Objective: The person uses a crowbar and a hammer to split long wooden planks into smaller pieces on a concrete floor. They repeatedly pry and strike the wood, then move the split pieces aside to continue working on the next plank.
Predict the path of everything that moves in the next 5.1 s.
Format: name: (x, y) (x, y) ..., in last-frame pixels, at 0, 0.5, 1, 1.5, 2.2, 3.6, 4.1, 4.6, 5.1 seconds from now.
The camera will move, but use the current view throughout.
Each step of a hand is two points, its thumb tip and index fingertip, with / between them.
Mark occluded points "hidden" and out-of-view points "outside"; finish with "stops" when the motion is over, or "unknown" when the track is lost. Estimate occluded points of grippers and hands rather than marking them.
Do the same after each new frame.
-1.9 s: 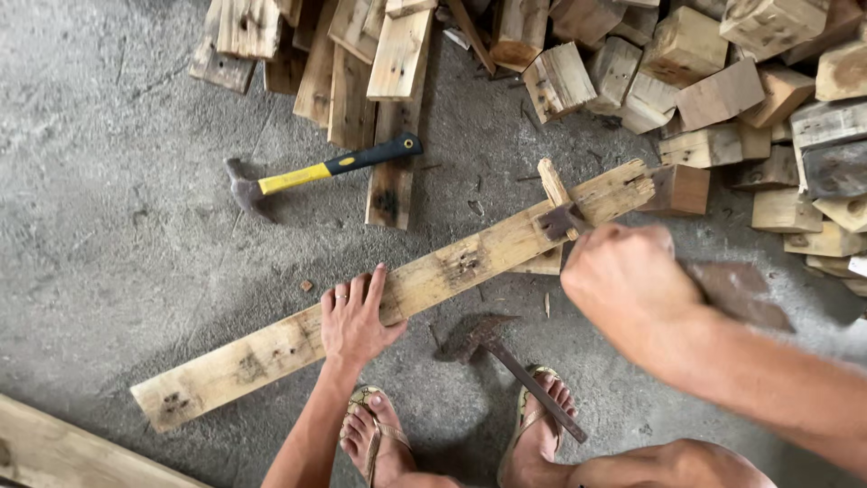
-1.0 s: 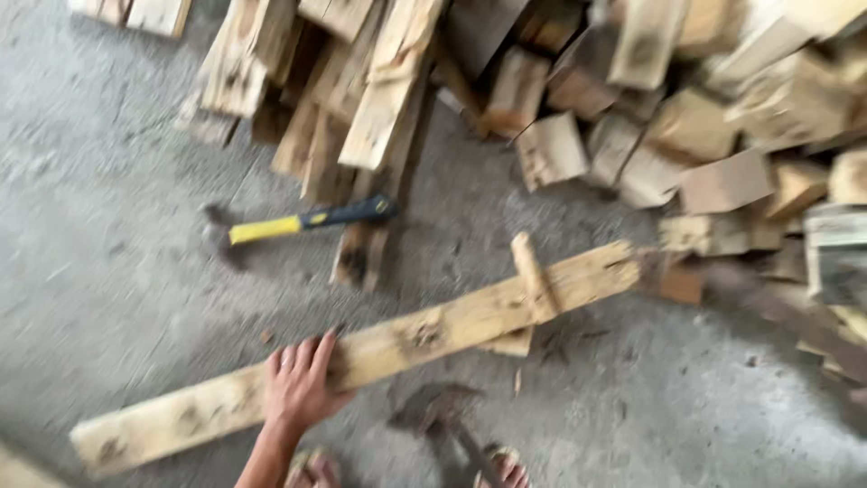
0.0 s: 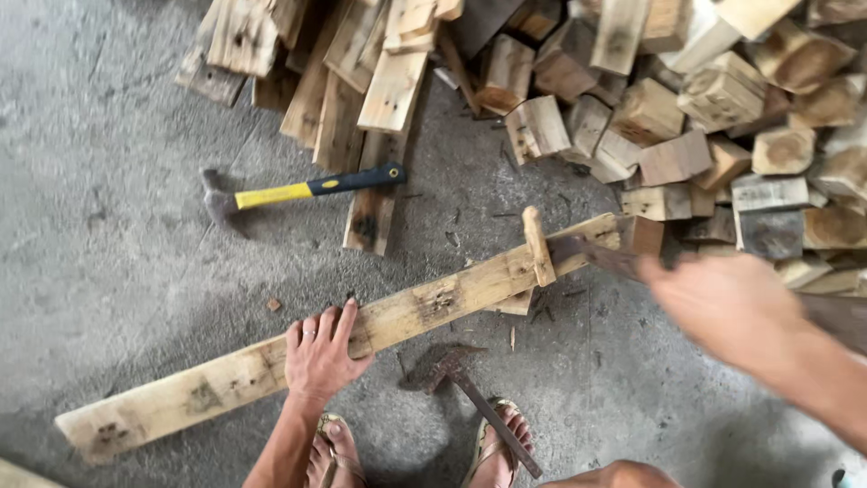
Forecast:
flat rusty crowbar: (718, 287) (712, 276) (726, 287) (665, 343) (707, 358) (684, 293) (624, 280) (716, 278) (629, 306)
left hand: (373, 356)/(349, 297) (368, 356)/(347, 300) (374, 355)/(356, 297) (368, 355)/(352, 292) (330, 358)/(325, 297) (325, 373)/(311, 310) (322, 369)/(308, 314) (321, 367)/(311, 307) (315, 367)/(299, 307)
right hand: (693, 294)/(676, 261) (731, 304)/(740, 282) (725, 291)/(696, 257) (646, 364)/(654, 362) (812, 403)/(800, 374) (769, 288)/(754, 285) (687, 263)/(673, 263) (819, 266)/(803, 259) (694, 310)/(674, 302)

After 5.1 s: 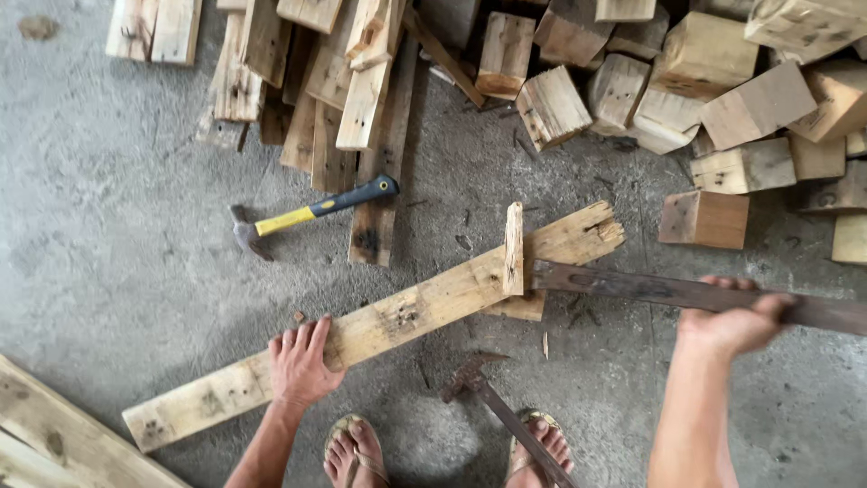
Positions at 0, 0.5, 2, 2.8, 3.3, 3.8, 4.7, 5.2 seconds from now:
long pale wooden plank: (382, 325) (367, 320) (418, 331) (423, 329) (420, 331) (418, 328) (416, 319) (420, 317)
flat rusty crowbar: (704, 297) (666, 276) (512, 417) (498, 393) (657, 426) (543, 419) (523, 399) (486, 407)
left hand: (345, 365)/(324, 310) (332, 359)/(313, 309) (394, 380)/(369, 322) (388, 376)/(371, 323) (393, 374)/(373, 321) (388, 368)/(371, 317) (392, 369)/(370, 313) (391, 363)/(365, 313)
right hand: (805, 300)/(772, 289) (746, 265)/(730, 258) (499, 459)/(502, 459) (480, 419)/(478, 418) (627, 457)/(625, 467) (537, 446)/(549, 450) (526, 424)/(524, 433) (474, 442)/(473, 446)

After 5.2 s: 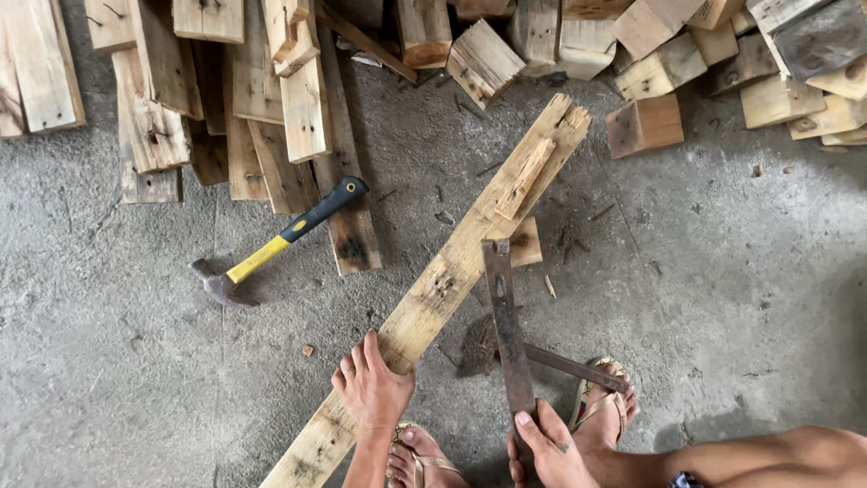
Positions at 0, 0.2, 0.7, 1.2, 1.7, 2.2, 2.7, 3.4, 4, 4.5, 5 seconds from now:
long pale wooden plank: (420, 312) (419, 309) (422, 310) (428, 310) (421, 302) (431, 298) (426, 297) (435, 293) (431, 295) (452, 331) (459, 331)
flat rusty crowbar: (515, 369) (521, 353) (504, 344) (526, 346) (498, 345) (491, 335) (504, 348) (486, 318) (483, 321) (513, 364) (496, 362)
left hand: (408, 367)/(366, 329) (403, 363)/(367, 328) (400, 373)/(367, 329) (401, 363)/(369, 330) (398, 360)/(366, 328) (400, 366)/(373, 331) (398, 357)/(371, 321) (412, 356)/(384, 319) (409, 349)/(380, 317) (424, 391)/(399, 347) (425, 384)/(399, 348)
right hand: (517, 404)/(517, 409) (522, 388)/(516, 390) (499, 376)/(500, 379) (523, 386)/(518, 381) (496, 382)/(493, 394) (478, 362)/(478, 364) (501, 377)/(500, 386) (469, 336)/(469, 339) (474, 333)/(469, 344) (511, 381)/(506, 390) (475, 365)/(470, 371)

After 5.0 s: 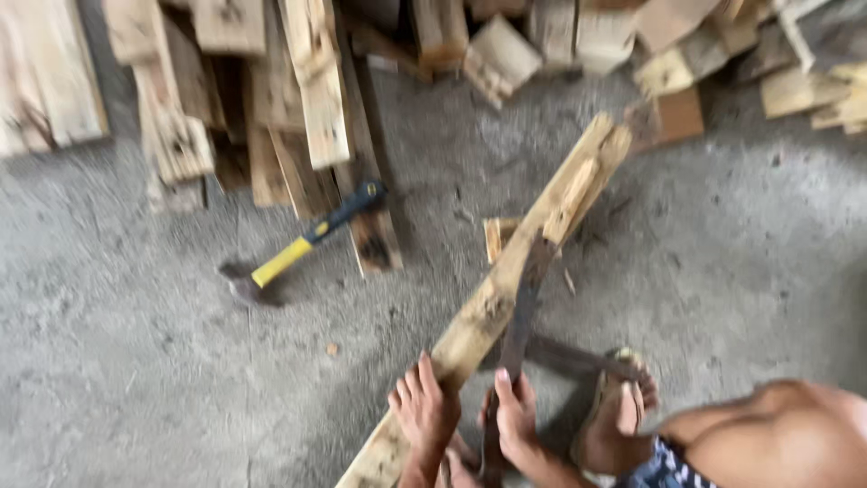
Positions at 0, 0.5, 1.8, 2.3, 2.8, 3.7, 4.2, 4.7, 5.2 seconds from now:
long pale wooden plank: (474, 329) (480, 327) (474, 322) (469, 325) (470, 325) (466, 330) (471, 323) (468, 316) (466, 305)
flat rusty crowbar: (512, 359) (502, 361) (567, 338) (776, 278) (700, 199) (606, 269) (568, 312) (672, 163) (561, 259)
left hand: (442, 382)/(417, 347) (437, 392)/(418, 349) (444, 383)/(413, 348) (448, 393)/(414, 344) (446, 382)/(419, 341) (442, 384)/(422, 331) (452, 382)/(427, 334) (445, 385)/(413, 333) (439, 384)/(408, 337)
right hand: (491, 362)/(486, 368) (520, 345)/(516, 353) (554, 373)/(557, 375) outside (643, 185)/(625, 189) (609, 413)/(635, 399) (569, 451)/(620, 437) (827, 130)/(834, 155) (541, 376)/(573, 380)

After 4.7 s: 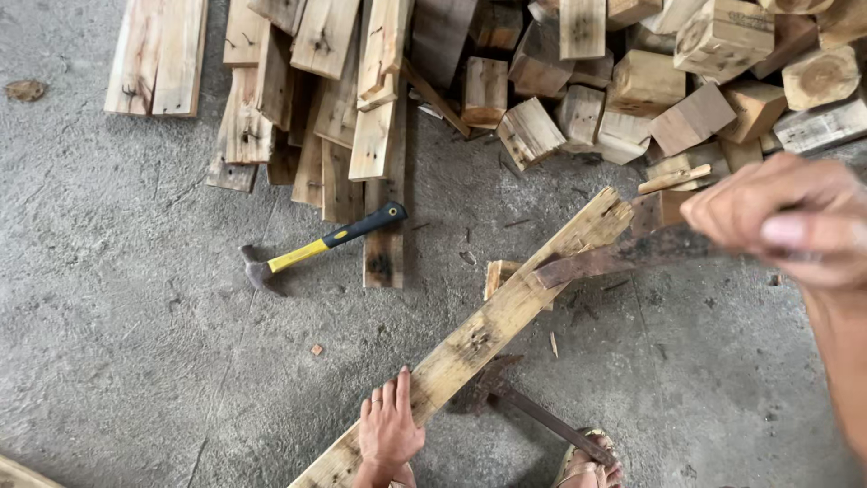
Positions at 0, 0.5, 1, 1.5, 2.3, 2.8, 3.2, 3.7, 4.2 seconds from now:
long pale wooden plank: (454, 359) (455, 348) (460, 357) (475, 336) (428, 344) (417, 391) (386, 391) (381, 390) (376, 384)
flat rusty crowbar: (657, 247) (544, 309) (515, 340) (662, 357) (666, 386) stops
rusty metal claw hammer: (526, 405) (526, 405) (526, 405) (526, 405) (518, 404) (625, 394) (593, 339) (599, 339) (612, 346)
left hand: (415, 423)/(398, 361) (410, 419)/(392, 364) (427, 421)/(403, 370) (399, 423)/(410, 381) (385, 418)/(380, 342) (363, 470)/(379, 392) (349, 451)/(373, 380) (349, 441)/(376, 372) (354, 437)/(371, 356)
right hand: (772, 235)/(784, 261) (499, 401)/(528, 414) (416, 453)/(461, 455) (621, 337)/(626, 349) (524, 423)/(522, 399) (604, 411)/(620, 404) (578, 348)/(591, 325) (581, 354)/(599, 336) (592, 356)/(612, 347)

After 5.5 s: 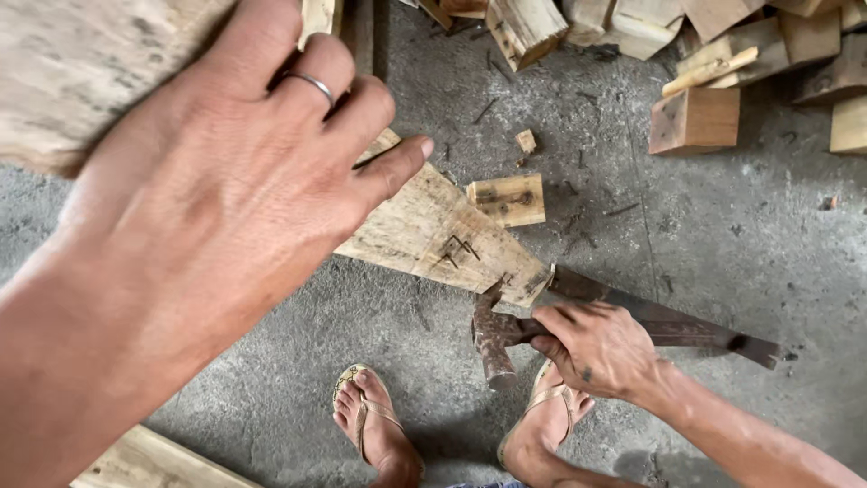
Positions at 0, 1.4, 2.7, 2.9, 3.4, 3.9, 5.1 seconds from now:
long pale wooden plank: (373, 203) (419, 195) (417, 182) (424, 192) (385, 156) (388, 153) (365, 144)
rusty metal claw hammer: (562, 332) (568, 335) (576, 344) (591, 307) (598, 282) (578, 326) (584, 334)
left hand: (266, 166)/(374, 118) (310, 169)/(398, 93) (286, 160)/(343, 102) (288, 157)/(342, 97) (264, 136)/(384, 80) (260, 140)/(385, 72) (247, 117)/(368, 79)
right hand: (535, 342)/(540, 316) (543, 358)/(543, 328) (562, 355)/(559, 326) (565, 336)/(566, 303) (560, 304)/(561, 274) (559, 357)/(549, 324) (569, 357)/(571, 323)

